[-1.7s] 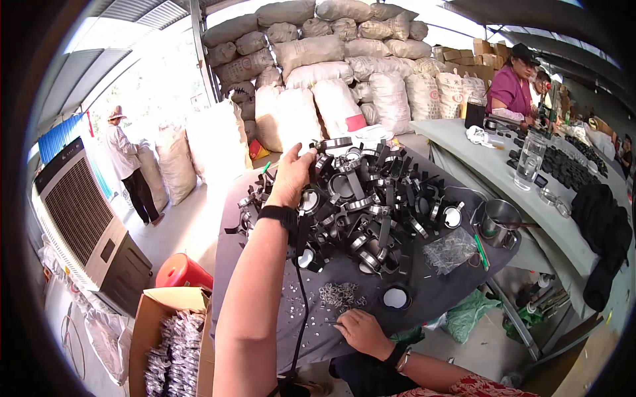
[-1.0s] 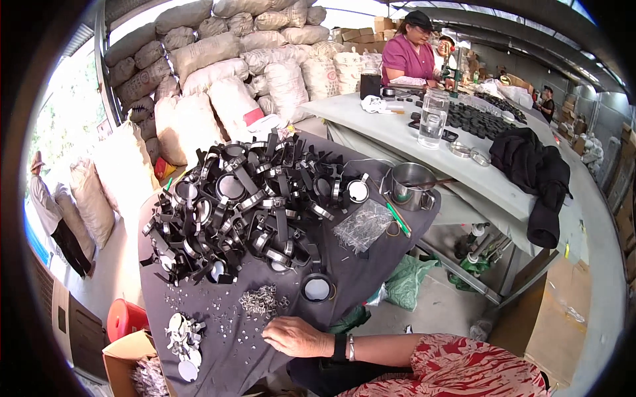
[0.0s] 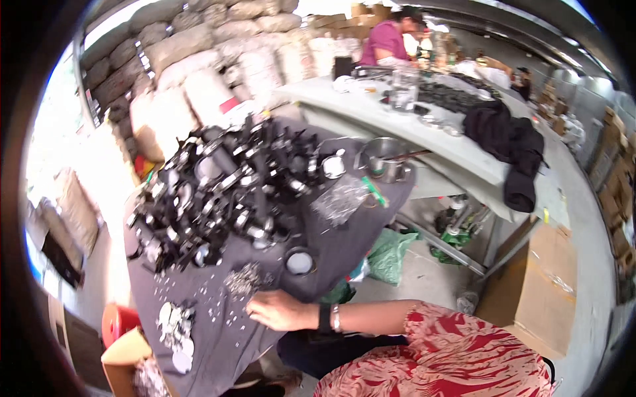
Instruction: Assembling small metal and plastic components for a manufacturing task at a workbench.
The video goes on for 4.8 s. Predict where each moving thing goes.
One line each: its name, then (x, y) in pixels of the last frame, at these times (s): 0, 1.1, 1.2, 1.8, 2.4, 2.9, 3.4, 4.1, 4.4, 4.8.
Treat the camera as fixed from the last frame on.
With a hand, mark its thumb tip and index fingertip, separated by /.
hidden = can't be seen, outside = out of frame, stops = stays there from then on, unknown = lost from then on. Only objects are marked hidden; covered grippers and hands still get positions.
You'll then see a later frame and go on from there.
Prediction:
black handled ring with steel band: hidden (208, 342) (211, 341) (214, 312) (214, 310) (215, 311) (217, 316) (215, 310) stops
round metal disc with tab: hidden hidden hidden hidden hidden (199, 303) (205, 314) (213, 307) stops
left hand: outside (200, 341)/(199, 330) (204, 339)/(200, 327) (233, 323)/(215, 310) (234, 321)/(215, 309) (234, 323)/(198, 309) (234, 321)/(212, 307) (218, 320)/(216, 311) stops
right hand: (255, 315)/(256, 309) (246, 356)/(247, 364) (244, 353)/(243, 359) (205, 284)/(209, 282) (203, 299)/(210, 294) (208, 295)/(208, 291) (224, 314)/(217, 311) (237, 298)/(235, 295) (282, 265)/(284, 262) (286, 267)/(285, 262)

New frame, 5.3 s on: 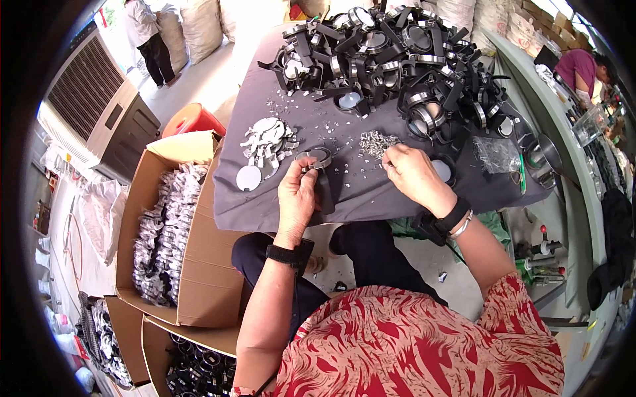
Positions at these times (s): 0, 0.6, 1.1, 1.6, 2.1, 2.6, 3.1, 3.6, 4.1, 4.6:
round metal disc with tab: (315, 157) (308, 158) (314, 158) (313, 156) (315, 155) (313, 158) (312, 159) (303, 160) (307, 158) (318, 154)
left hand: (313, 171)/(317, 163) (316, 174)/(320, 164) (314, 173)/(318, 166) (315, 172)/(318, 164) (316, 172)/(319, 163) (312, 175)/(312, 166) (311, 175)/(312, 167) (299, 177)/(300, 168) (301, 176)/(304, 169) (313, 170)/(314, 162)
right hand: (387, 163)/(391, 161) (311, 143)/(314, 140) (338, 157)/(338, 155) (332, 168)/(334, 164) (327, 165)/(329, 164) (353, 162)/(356, 160) (365, 158)/(367, 158) (401, 173)/(402, 168) (466, 168)/(467, 167) (440, 156)/(442, 157)

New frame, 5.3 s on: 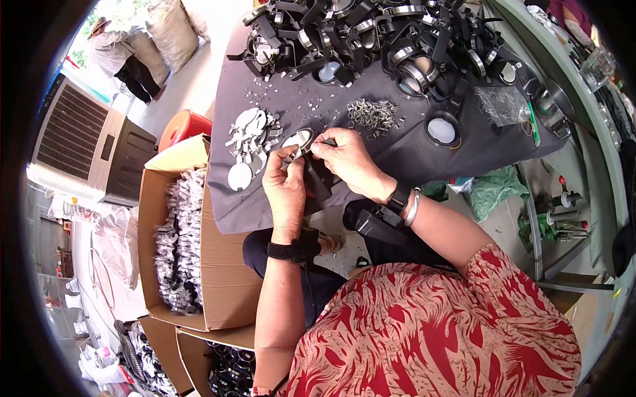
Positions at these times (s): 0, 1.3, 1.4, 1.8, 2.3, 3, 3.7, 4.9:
black handled ring with steel band: (297, 144) (291, 152) (292, 148) (298, 151) (304, 149) (297, 160) (362, 70) hidden
round metal disc with tab: (296, 142) hidden hidden (296, 149) (303, 146) (331, 106) (363, 64) hidden
left hand: (298, 159)/(297, 151) (284, 163)/(287, 159) (287, 163)/(291, 161) (291, 166)/(290, 167) (294, 161)/(293, 162) (303, 170)/(292, 167) (335, 84)/(331, 79) (239, 374)/(239, 374)
right hand: (314, 145)/(313, 149) (298, 159)/(304, 148) (302, 158)/(307, 142) (313, 151)/(318, 147) (319, 169)/(315, 161) (301, 162)/(303, 156) (359, 159)/(370, 154) (384, 129)/(385, 123)

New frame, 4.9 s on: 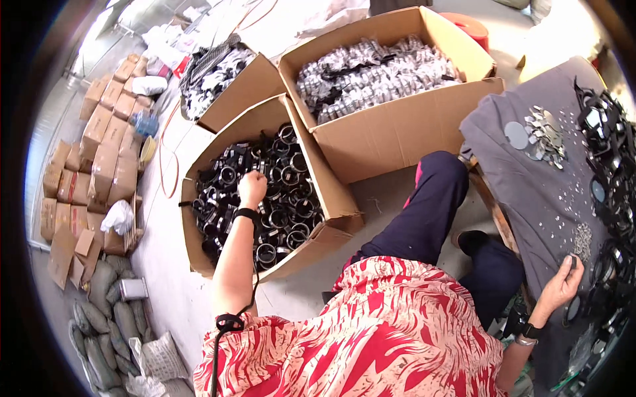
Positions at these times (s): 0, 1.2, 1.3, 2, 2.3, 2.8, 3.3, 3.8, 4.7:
black handled ring with steel band: hidden (298, 142) (333, 129) (540, 185) (544, 186) (555, 192) (556, 201) (556, 202) (560, 191)
round metal disc with tab: hidden hidden hidden hidden (553, 162) (566, 186) (563, 192) (562, 194) (564, 185)
left hand: (265, 177)/(264, 177) (290, 149)/(292, 148) (320, 136)/(323, 136) (527, 203)/(538, 185) (534, 210)/(544, 184) (547, 214)/(554, 172) (548, 217)/(561, 182) (549, 218)/(561, 189) (550, 218)/(563, 192)
right hand: (569, 259)/(572, 257) (571, 236)/(569, 235) (548, 214)/(543, 209) (563, 175)/(561, 163) (564, 177)/(567, 175) (573, 206)/(576, 206) (562, 211)/(567, 210) stops

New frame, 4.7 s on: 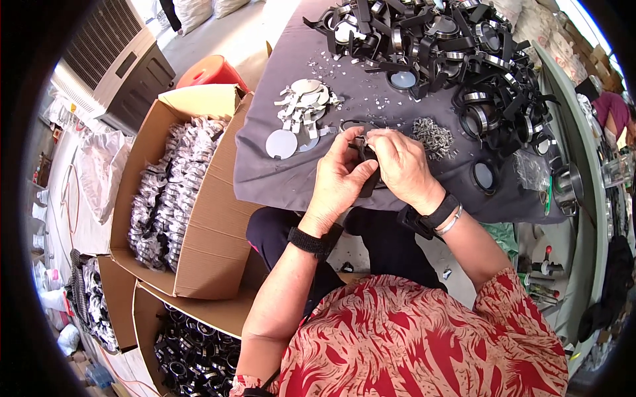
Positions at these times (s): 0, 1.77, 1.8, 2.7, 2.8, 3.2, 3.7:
left hand: (373, 164)/(363, 132) (369, 163)/(359, 134) (369, 164)/(358, 135) (350, 147)/(352, 134) (347, 146)/(350, 133) (347, 148)/(354, 140) (356, 154)/(358, 141)
right hand: (377, 151)/(377, 144) (369, 144)/(373, 140) (369, 145)/(374, 141) (375, 135)/(371, 131) (375, 134)/(372, 132) (377, 145)/(368, 136) (419, 150)/(419, 149)

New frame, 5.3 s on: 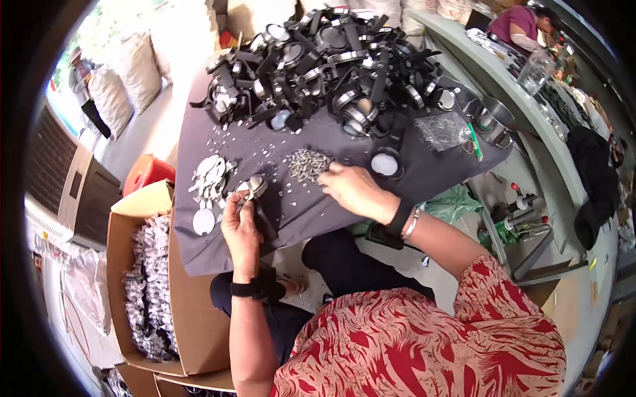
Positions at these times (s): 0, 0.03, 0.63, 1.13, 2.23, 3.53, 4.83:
left hand: (247, 204)/(247, 195) (246, 205)/(247, 196) (252, 200)/(252, 192) (254, 202)/(253, 195) (257, 200)/(255, 192) (259, 199)/(258, 192) (251, 202)/(253, 195)
right hand: (328, 187)/(330, 184) (328, 189)/(331, 187) (350, 152)/(349, 152) (342, 163)/(349, 157) (312, 168)/(313, 148) (294, 171)/(298, 170) (261, 198)/(262, 193)

